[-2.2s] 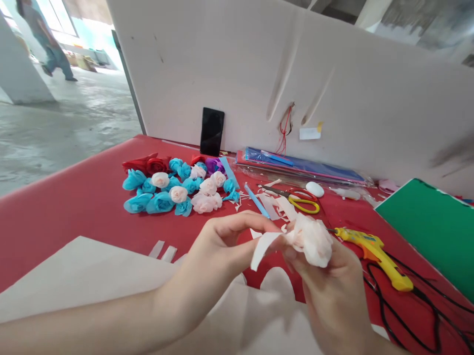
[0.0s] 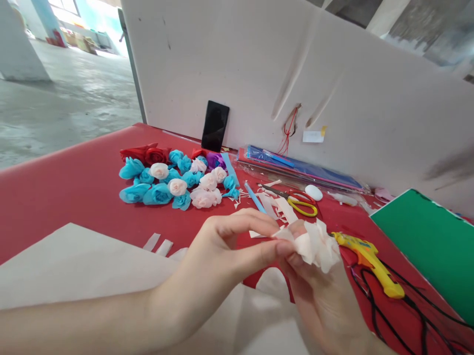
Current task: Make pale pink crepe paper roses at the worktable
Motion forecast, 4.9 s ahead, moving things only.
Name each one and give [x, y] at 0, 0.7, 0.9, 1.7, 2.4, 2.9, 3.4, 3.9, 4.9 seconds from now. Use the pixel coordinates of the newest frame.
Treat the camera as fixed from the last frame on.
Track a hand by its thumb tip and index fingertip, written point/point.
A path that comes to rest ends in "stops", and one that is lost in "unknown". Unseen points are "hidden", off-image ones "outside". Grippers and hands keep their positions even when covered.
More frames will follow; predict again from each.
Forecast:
pale pink crepe paper rose: [314, 246] [312, 249] [311, 249] [302, 235] [287, 219] [276, 209] [287, 220] [285, 222] [282, 267]
left hand: [294, 244]/[292, 264] [292, 237]/[276, 237] [291, 239]/[276, 241] [282, 238]/[304, 243] [280, 230]/[277, 258] [272, 213]/[273, 245] [284, 235]/[278, 257] [282, 233]/[272, 260] [250, 269]/[241, 287]
right hand: [285, 244]/[297, 253] [282, 251]/[292, 266] [280, 246]/[290, 253] [272, 247]/[294, 256] [277, 233]/[284, 232] [301, 223]/[304, 218] [285, 238]/[289, 244] [288, 242]/[291, 250] [275, 268]/[271, 279]

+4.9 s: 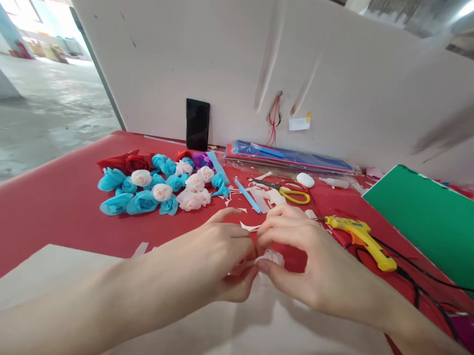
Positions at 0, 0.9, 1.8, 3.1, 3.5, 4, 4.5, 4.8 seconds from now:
pale pink crepe paper rose: [270, 258] [271, 262] [279, 272] [282, 280] [280, 279] [275, 273] [278, 283] [284, 298]
left hand: [240, 264]/[230, 284] [262, 239]/[251, 255] [252, 235]/[267, 261] [262, 249]/[269, 271] [267, 250]/[270, 262] [258, 242]/[263, 265] [253, 239]/[259, 276] [253, 244]/[264, 280]
right hand: [262, 260]/[258, 272] [262, 241]/[263, 251] [262, 249]/[264, 249] [265, 258]/[274, 268] [262, 259]/[273, 273] [265, 248]/[269, 264] [268, 269]/[266, 273] [272, 287]/[272, 282]

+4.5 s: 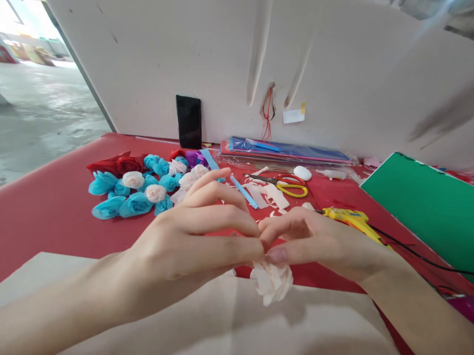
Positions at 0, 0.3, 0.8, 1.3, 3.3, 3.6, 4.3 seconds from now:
pale pink crepe paper rose: [272, 280] [277, 294] [274, 285] [273, 272] [269, 233] [275, 226] [276, 209]
left hand: [245, 236]/[252, 274] [245, 241]/[257, 278] [267, 260]/[260, 267] [268, 261]/[269, 245] unknown
right hand: [261, 266]/[259, 270] [266, 284]/[265, 279] [260, 268]/[266, 273] [261, 261]/[268, 284] [242, 276]/[263, 261] [248, 264]/[272, 254] [259, 223]/[267, 234]

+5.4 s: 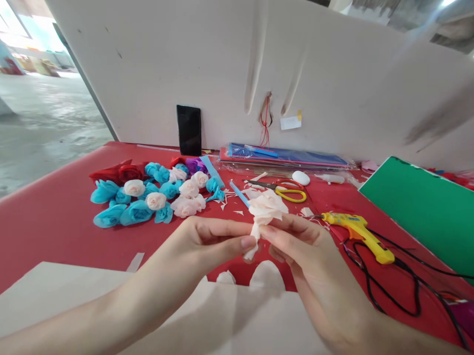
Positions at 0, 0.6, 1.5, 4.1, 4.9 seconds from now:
pale pink crepe paper rose: [265, 211] [254, 211] [256, 237] hidden [253, 231]
yellow hot glue gun: [355, 227] [355, 227] [358, 229] [344, 209] [345, 209]
left hand: [250, 226]/[258, 235] [254, 230]/[249, 246] [259, 247]/[249, 264] unknown
right hand: [254, 227]/[263, 233] [315, 200]/[299, 201] [350, 232]/[353, 231] [345, 220]/[333, 212] [347, 222]/[350, 229]

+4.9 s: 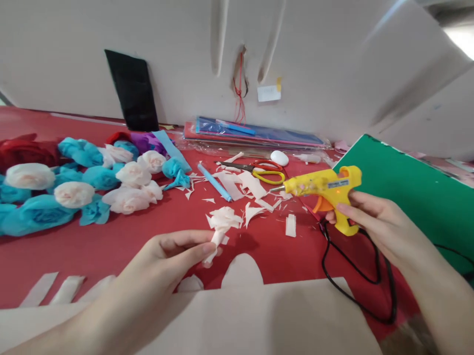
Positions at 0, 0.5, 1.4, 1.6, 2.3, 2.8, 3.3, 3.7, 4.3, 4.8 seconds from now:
yellow hot glue gun: [331, 190] [327, 216] [315, 225] [315, 225] [313, 227] [316, 225] [315, 226] [312, 225] [316, 226] [312, 224]
right hand: [330, 203]/[330, 209] [295, 251]/[315, 243] [285, 249]/[308, 252] [288, 248]/[309, 255] stops

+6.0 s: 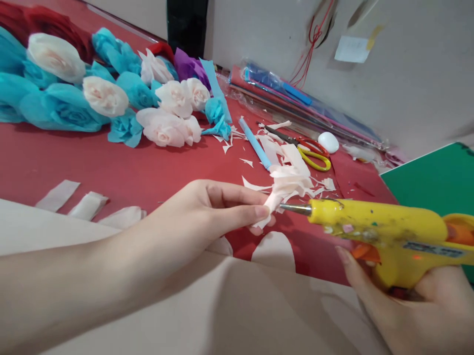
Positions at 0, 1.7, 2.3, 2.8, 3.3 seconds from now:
pale pink crepe paper rose: [284, 185] [283, 185] [285, 192] [303, 176] hidden
yellow hot glue gun: [398, 236] [389, 218] [406, 204] [415, 207] hidden
left hand: [278, 210]/[281, 220] [286, 212]/[274, 213] [292, 211]/[272, 222] [300, 210]/[287, 224] unknown
right hand: [346, 250]/[363, 271] [357, 245]/[366, 245] [373, 205]/[388, 218] [406, 197]/[401, 197] unknown

